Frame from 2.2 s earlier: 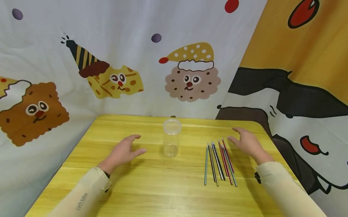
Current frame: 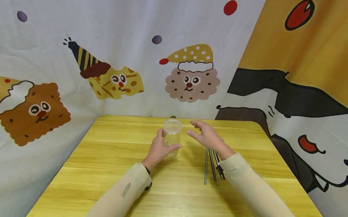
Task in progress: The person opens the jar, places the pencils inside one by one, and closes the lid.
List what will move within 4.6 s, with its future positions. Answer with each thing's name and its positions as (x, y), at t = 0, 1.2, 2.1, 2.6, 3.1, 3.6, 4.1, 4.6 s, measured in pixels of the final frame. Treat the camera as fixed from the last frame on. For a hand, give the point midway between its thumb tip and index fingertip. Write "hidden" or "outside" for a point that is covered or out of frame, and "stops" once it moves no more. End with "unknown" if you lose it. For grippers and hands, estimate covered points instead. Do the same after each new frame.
translucent round jar lid: (173, 126) (181, 127) (186, 131) (186, 132) (185, 134) (184, 135) stops
right hand: (190, 127) (186, 127) (185, 129) (185, 129) (184, 131) stops

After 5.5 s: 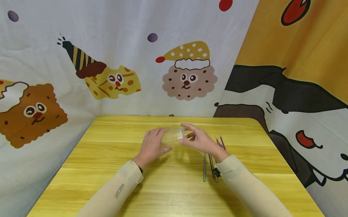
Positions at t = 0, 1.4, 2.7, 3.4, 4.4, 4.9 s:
right hand: (181, 133) (185, 127) (179, 135) (180, 139) (184, 131) (181, 134)

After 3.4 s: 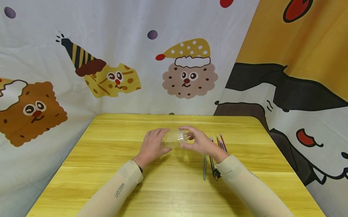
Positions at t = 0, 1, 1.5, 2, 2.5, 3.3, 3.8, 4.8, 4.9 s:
clear plastic jar: (169, 139) (170, 140) (170, 139) (169, 139) (167, 136) (162, 134) (160, 135) (156, 135) (155, 135)
translucent round jar lid: (184, 137) (184, 139) (184, 139) (184, 137) (188, 134) (209, 128) (222, 123) (228, 130) (228, 130)
left hand: (171, 140) (172, 140) (172, 141) (171, 140) (166, 138) (163, 134) (163, 135) (159, 136) (158, 136)
right hand: (180, 137) (184, 129) (182, 132) (180, 134) (185, 133) (205, 126) (221, 121) (227, 130) (227, 130)

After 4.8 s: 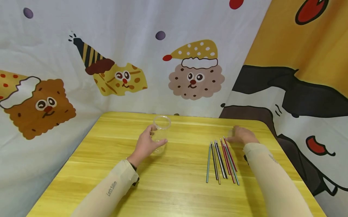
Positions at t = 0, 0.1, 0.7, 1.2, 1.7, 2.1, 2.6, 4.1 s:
clear plastic jar: (160, 135) (159, 135) (160, 135) (164, 135) (168, 133) (168, 133) hidden (167, 134)
left hand: (163, 136) (163, 136) (164, 134) (168, 136) (171, 133) (171, 133) unknown
right hand: (232, 133) (232, 133) (233, 132) (233, 132) (233, 133) (233, 133) (233, 134) (207, 147)

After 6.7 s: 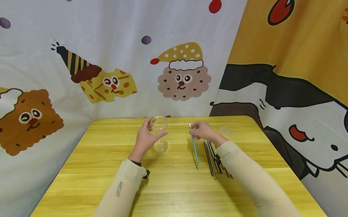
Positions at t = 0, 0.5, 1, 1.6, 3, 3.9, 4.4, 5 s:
light blue pencil: (194, 145) (195, 127) (192, 120) (183, 107) (164, 121) (162, 127) (162, 127) (161, 129)
right hand: (191, 131) (197, 115) (197, 106) (194, 89) (169, 106) (166, 111) (164, 112) (162, 114)

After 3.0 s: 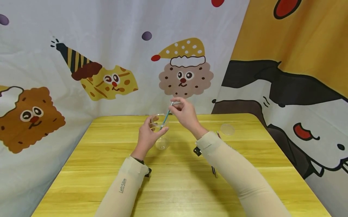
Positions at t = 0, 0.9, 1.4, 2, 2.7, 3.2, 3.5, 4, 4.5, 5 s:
light blue pencil: (165, 119) (163, 125) (163, 126) (162, 128) (162, 130) stops
right hand: (170, 104) (167, 109) (165, 110) (163, 112) (160, 117) (160, 118) (159, 119) (158, 117) (158, 116) (166, 112)

